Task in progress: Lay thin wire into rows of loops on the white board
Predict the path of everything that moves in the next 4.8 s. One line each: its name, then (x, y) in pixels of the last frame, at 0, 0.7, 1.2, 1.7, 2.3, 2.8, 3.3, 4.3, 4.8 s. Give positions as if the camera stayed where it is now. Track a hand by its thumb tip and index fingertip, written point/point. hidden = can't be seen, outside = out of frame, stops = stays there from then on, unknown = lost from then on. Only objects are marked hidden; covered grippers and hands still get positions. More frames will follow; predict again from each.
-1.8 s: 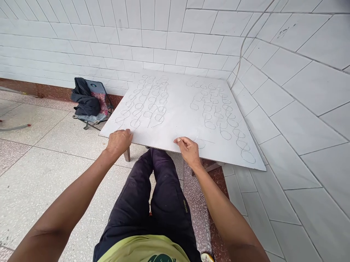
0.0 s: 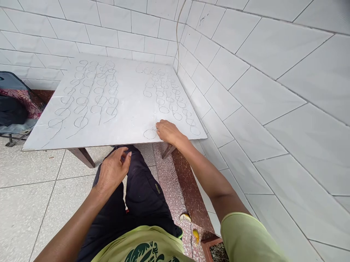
thin wire loop: (150, 134) (111, 126) (101, 127) (95, 125) (95, 121) stops
thin wire loop: (194, 130) (194, 130) (194, 130) (194, 130) (194, 130) (194, 130) (194, 130) (195, 132) (180, 135)
left hand: (130, 154)/(129, 149) (134, 178)/(134, 175) (129, 195)/(129, 191) (129, 197)/(130, 193) (129, 197)/(130, 194) (129, 196)/(130, 194) (129, 195)/(130, 192) (130, 190)/(131, 189) (131, 188)/(132, 187)
right hand: (159, 131)/(158, 131) (117, 132)/(116, 134) (100, 130)/(101, 130) (97, 131)/(99, 128) (110, 128)/(105, 121) (112, 129)/(111, 121) (114, 130)/(111, 123) (193, 142)/(190, 133) (184, 144)/(178, 141)

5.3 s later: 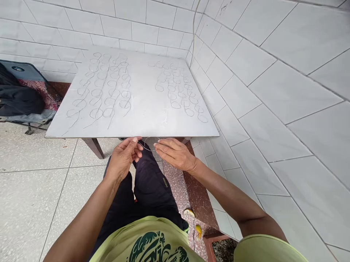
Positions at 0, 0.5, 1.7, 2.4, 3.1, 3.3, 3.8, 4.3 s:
thin wire loop: (150, 145) (141, 141) (132, 149) (130, 144) (132, 145) (132, 145) (137, 153) (135, 151)
left hand: (138, 139)/(142, 139) (127, 144)/(132, 144) (134, 154)/(135, 155) (130, 150)/(130, 148) (132, 153)/(138, 157) (134, 156)/(138, 162) (131, 163)/(132, 171) (130, 162)/(134, 168)
right hand: (161, 154)/(153, 156) (149, 133)/(147, 135) (130, 144)/(130, 147) (136, 146)/(137, 155) (137, 143)/(138, 151) (138, 143)/(137, 146) (141, 145)/(132, 151) (138, 141)/(134, 141)

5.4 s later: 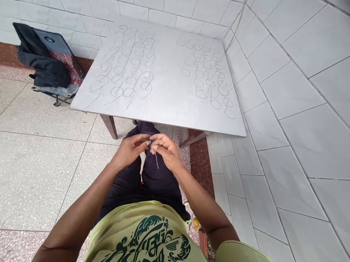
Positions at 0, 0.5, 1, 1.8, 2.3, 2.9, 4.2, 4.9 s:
thin wire loop: (153, 146) (152, 146) (146, 142) (144, 142) (146, 142) (145, 142) (146, 141) (147, 133)
left hand: (150, 144)/(152, 137) (150, 143)/(149, 145) (144, 140)/(146, 139) (146, 142)/(140, 128) (146, 140)/(141, 127) (140, 141)/(144, 144) (140, 141)/(143, 142) (131, 133)/(140, 133)
right hand: (155, 145)/(152, 139) (154, 146)/(154, 150) (150, 144)/(149, 147) (149, 143)/(149, 148) (151, 143)/(150, 147) (151, 142)/(149, 147) (154, 151)/(149, 147) (152, 142)/(149, 144)

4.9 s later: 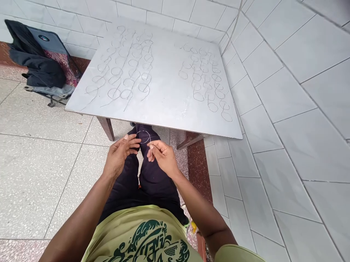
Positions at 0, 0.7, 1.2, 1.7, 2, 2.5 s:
thin wire loop: (144, 137) (141, 98) (139, 96) (139, 92) stops
left hand: (129, 137)/(137, 136) (146, 164)/(146, 166) (147, 170)/(146, 174) (162, 147)/(161, 150) (199, 70)/(196, 83) (189, 70)/(187, 79)
right hand: (150, 146)/(147, 147) (145, 101)/(145, 102) (142, 105)/(143, 109) (179, 105)/(175, 105) (189, 102)/(185, 103) (201, 57)/(197, 59)

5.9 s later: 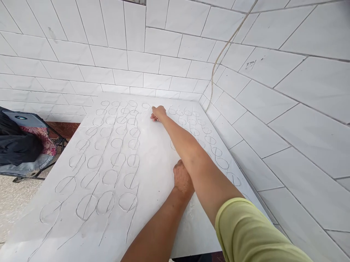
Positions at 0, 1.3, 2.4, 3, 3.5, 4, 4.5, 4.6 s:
thin wire loop: hidden (167, 112) (163, 121) (157, 119) (154, 119) (148, 114) (147, 113) (146, 111)
left hand: (191, 172)/(194, 173) (192, 164)/(193, 168) (193, 164)/(193, 168) (191, 169)/(193, 168) (192, 167)/(193, 168) (191, 171)/(193, 172) (192, 172)/(193, 173) (192, 169)/(194, 171)
right hand: (153, 107)/(152, 113) (166, 122)/(165, 122) (169, 121)/(161, 120) (158, 122)/(158, 125) (157, 123)/(159, 125) (151, 118)/(151, 119) (151, 114)/(151, 117) (156, 112)/(156, 116)

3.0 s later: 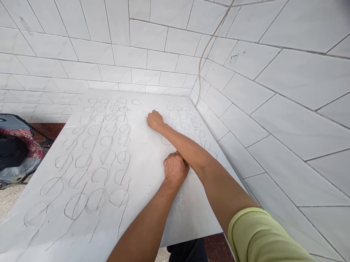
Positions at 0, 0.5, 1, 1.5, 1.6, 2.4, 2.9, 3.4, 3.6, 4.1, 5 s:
thin wire loop: (147, 115) (143, 115) (137, 111) (136, 110) stops
thin wire loop: hidden hidden hidden hidden hidden (168, 123) (168, 123) (168, 123) (167, 122) (168, 121) (151, 119)
left hand: (181, 162)/(182, 161) (181, 160)/(183, 161) (181, 164)/(182, 165) (181, 165)/(183, 166) (181, 162)/(183, 164) (182, 156)/(182, 160) stops
right hand: (148, 119)/(148, 121) (147, 120)/(149, 122) (141, 115)/(141, 116) (140, 111)/(141, 114) (145, 109)/(146, 113) (175, 124)/(172, 125) (184, 123)/(181, 125) (174, 129)/(173, 132) (174, 125)/(171, 129) (177, 121)/(175, 121) (154, 117)/(152, 120)

